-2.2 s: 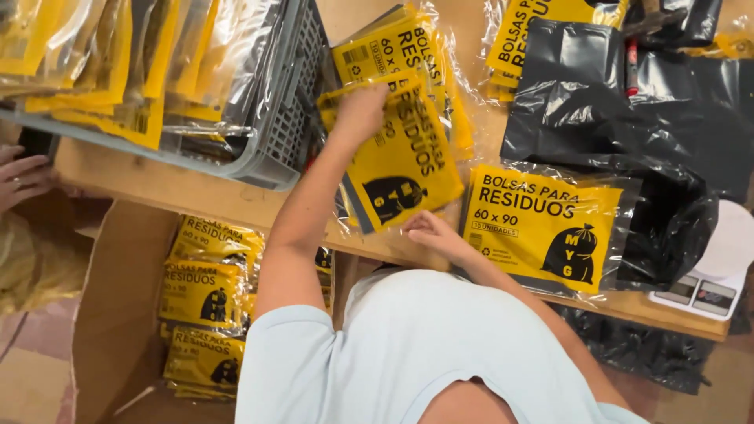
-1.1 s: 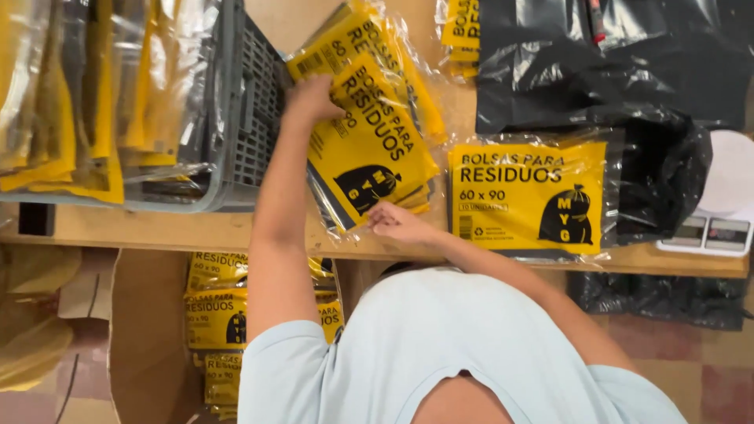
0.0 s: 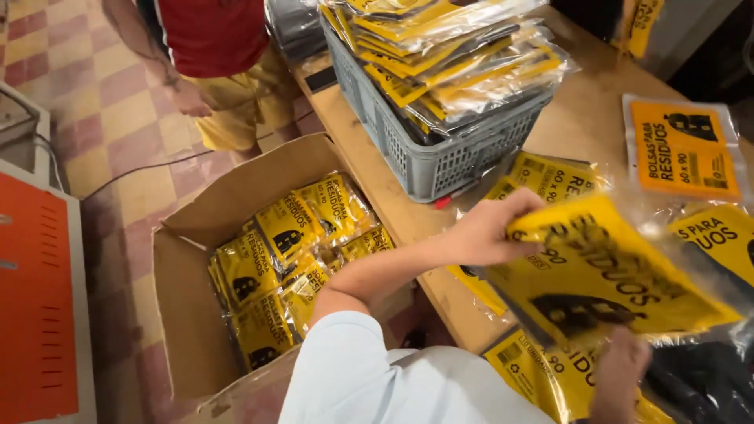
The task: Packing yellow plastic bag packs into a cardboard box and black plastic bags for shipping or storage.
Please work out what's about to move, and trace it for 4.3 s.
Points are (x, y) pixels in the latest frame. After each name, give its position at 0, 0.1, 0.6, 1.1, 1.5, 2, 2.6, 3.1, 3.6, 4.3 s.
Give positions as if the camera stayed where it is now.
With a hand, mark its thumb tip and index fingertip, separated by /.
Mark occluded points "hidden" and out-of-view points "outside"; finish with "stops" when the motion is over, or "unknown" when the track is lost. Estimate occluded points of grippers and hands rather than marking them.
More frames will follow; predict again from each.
bunch of yellow bag packs: (607, 273) (621, 278) (654, 399) (608, 411) (589, 397) (577, 386) (577, 386) (577, 386) (577, 386) hidden
bunch of yellow bag packs: hidden hidden (501, 238) (501, 238) (501, 238) (501, 238) (497, 247) (538, 218) (520, 226) (620, 385)
left hand: (539, 248)/(544, 221) (537, 244)/(532, 215) (555, 357)/(573, 374) (532, 358)/(527, 338) (524, 351)/(526, 326) (524, 300)/(532, 279) (526, 212)/(537, 210) (551, 179)/(559, 168) (530, 193)/(548, 189) (533, 337)/(539, 352)
right hand: (611, 334)/(610, 333) (660, 353)/(652, 353) outside outside outside outside (467, 314)/(481, 293) (477, 265)/(501, 246) (504, 275)/(529, 274) (716, 384)/outside

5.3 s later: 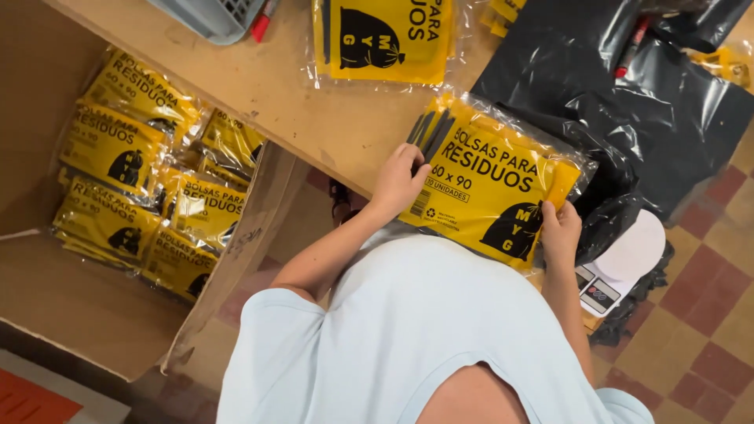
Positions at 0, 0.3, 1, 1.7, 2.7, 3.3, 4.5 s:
bunch of yellow bag packs: (495, 186) (493, 180) (481, 171) (477, 167) (461, 163) (436, 129) (436, 129)
bunch of yellow bag packs: (386, 33) (386, 33) (386, 33) (386, 33) (386, 33) outside (496, 72)
left hand: (430, 168)/(421, 165) (431, 167)/(419, 156) (433, 163)/(422, 152) (436, 166)/(428, 153) (438, 169)/(423, 150) outside (392, 3)/outside
right hand: (545, 204)/(548, 198) (548, 205)/(549, 199) (528, 212)/(541, 200) (510, 208)/(518, 198) (504, 206)/(517, 194) (523, 174)/(554, 162) (555, 124)/(580, 129)

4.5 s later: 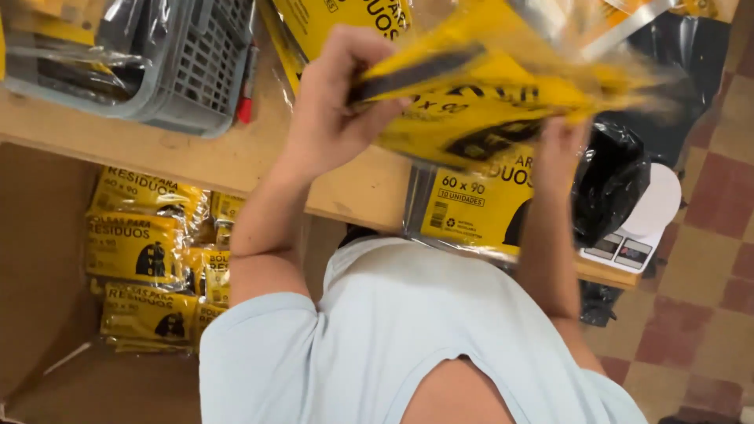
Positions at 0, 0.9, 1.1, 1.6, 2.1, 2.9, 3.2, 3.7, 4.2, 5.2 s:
stack of yellow bag packs: (481, 210) (481, 210) (481, 210) (481, 210) (481, 210) (481, 210) (481, 210) (481, 210) (521, 192) (457, 198)
bunch of yellow bag packs: (495, 94) (498, 184) (498, 184) (498, 184) (498, 184) (498, 184) (498, 184) (498, 184) hidden hidden
bunch of yellow bag packs: (348, 24) (354, 23) (344, 5) (360, 43) (363, 31) (395, 38) (550, 151) (615, 230) (511, 181) hidden
left hand: (399, 88)/(389, 62) (373, 114)/(373, 86) (337, 95)/(349, 84) (351, 6)/outside outside (363, 30)/(385, 17) (432, 116)/(421, 94) (501, 210)/(506, 203) (446, 177)/(415, 163) (440, 205)/(387, 183)
right hand: (557, 114)/(580, 108) (574, 180)/(585, 179) (581, 177)/(594, 173) (529, 185)/(541, 179) (522, 189)/(535, 182) (487, 149)/(496, 122) (625, 171)/(638, 159) (740, 208)/(726, 204) (555, 193)/(574, 190) (469, 221)/(484, 198)

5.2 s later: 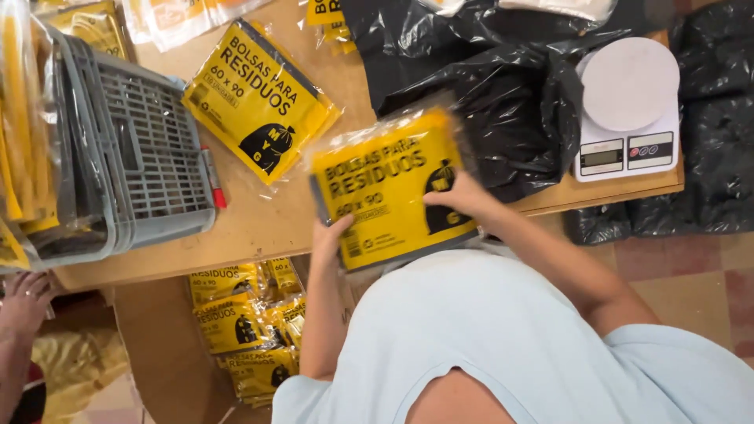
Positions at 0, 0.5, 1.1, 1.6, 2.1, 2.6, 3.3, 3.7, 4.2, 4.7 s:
stack of yellow bag packs: (391, 191) (335, 210) (315, 228) (314, 241) (462, 127) (464, 123) (471, 131) (506, 172) (493, 158) (475, 136)
black plastic bag: (512, 124) (512, 124) (512, 124) (512, 124) (512, 124) (396, 205) (398, 192) (422, 133) (418, 138) (408, 139)
left hand: (369, 206)/(334, 204) (301, 239)/(282, 232) (283, 262)/(275, 265) (284, 273)/(269, 271) (415, 147)/(383, 146) (410, 246)/(404, 241) (354, 100)/(356, 105) (522, 145)/(512, 134) (424, 211)/(416, 228) (394, 175)/(364, 161)
right hand: (404, 209)/(432, 175) (366, 204)/(392, 166) (329, 224)/(354, 185) (324, 244)/(331, 218) (489, 141)/(502, 120) (492, 131)/(496, 112) (494, 166)/(496, 138) (478, 147)/(485, 125) (454, 149)/(465, 136) (451, 157)/(459, 133)

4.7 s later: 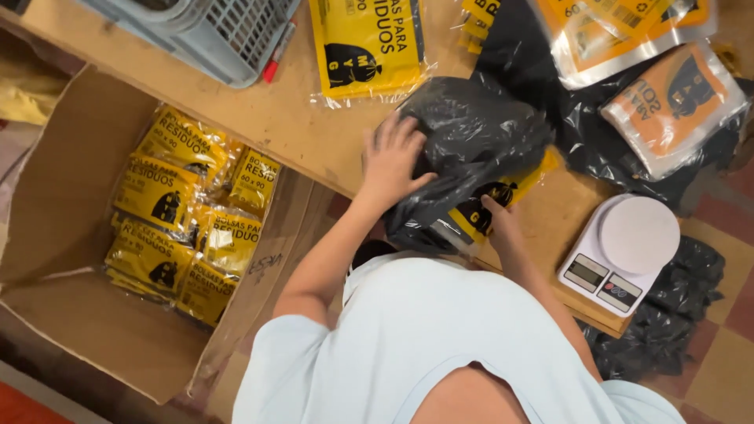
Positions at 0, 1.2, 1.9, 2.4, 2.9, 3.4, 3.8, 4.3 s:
stack of yellow bag packs: (495, 198) (463, 181) (440, 159) hidden hidden hidden hidden hidden
bunch of yellow bag packs: (368, 38) (368, 38) (368, 38) (368, 38) (368, 38) (374, 40) (380, 137) (390, 144)
black plastic bag: (465, 153) (401, 163) (433, 137) (543, 164) (560, 174) stops
left hand: (432, 172)/(420, 142) (401, 277)/(403, 260) (452, 248)/(445, 247) (555, 285)/(555, 265) (302, 374)/(330, 368) (301, 220)/(317, 214) (338, 122)/(320, 96) (343, 132)/(339, 128)
right hand: (477, 196)/(493, 184) (434, 203)/(439, 179) (510, 104)/(522, 128) (652, 108)/(639, 110) (397, 88)/(420, 61) (407, 72)/(427, 64) (430, 120)/(434, 113) (456, 123)/(454, 116)

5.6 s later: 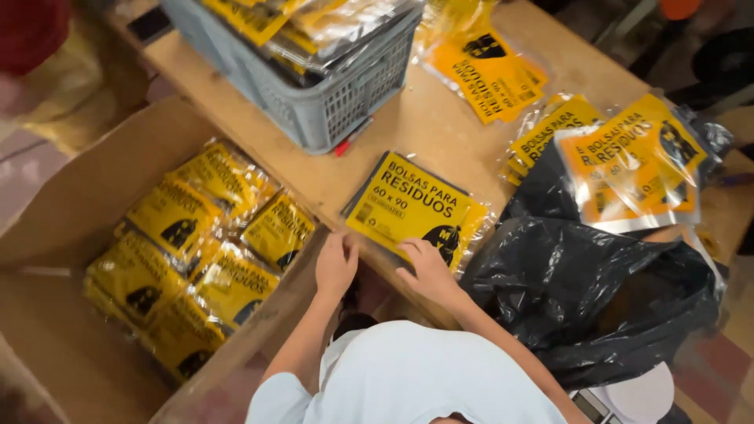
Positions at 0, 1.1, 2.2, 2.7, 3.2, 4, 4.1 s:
large cardboard box: (159, 277) (190, 279) (169, 240) stops
bunch of yellow bag packs: (280, 232) (280, 232) (280, 229) (281, 232) (282, 228) (218, 284) (245, 293)
left hand: (358, 247)/(350, 238) (254, 326)/(254, 324) (279, 220)/(279, 216) (286, 240)/(281, 226) (288, 246)/(285, 236) (193, 308)/(180, 298) (211, 318)/(194, 304)
right hand: (398, 271)/(398, 247) (316, 247)/(310, 226) (316, 212)/(310, 192) (321, 213)/(312, 191) (317, 215)/(303, 194) (287, 234)/(287, 228) (305, 250)/(301, 242)

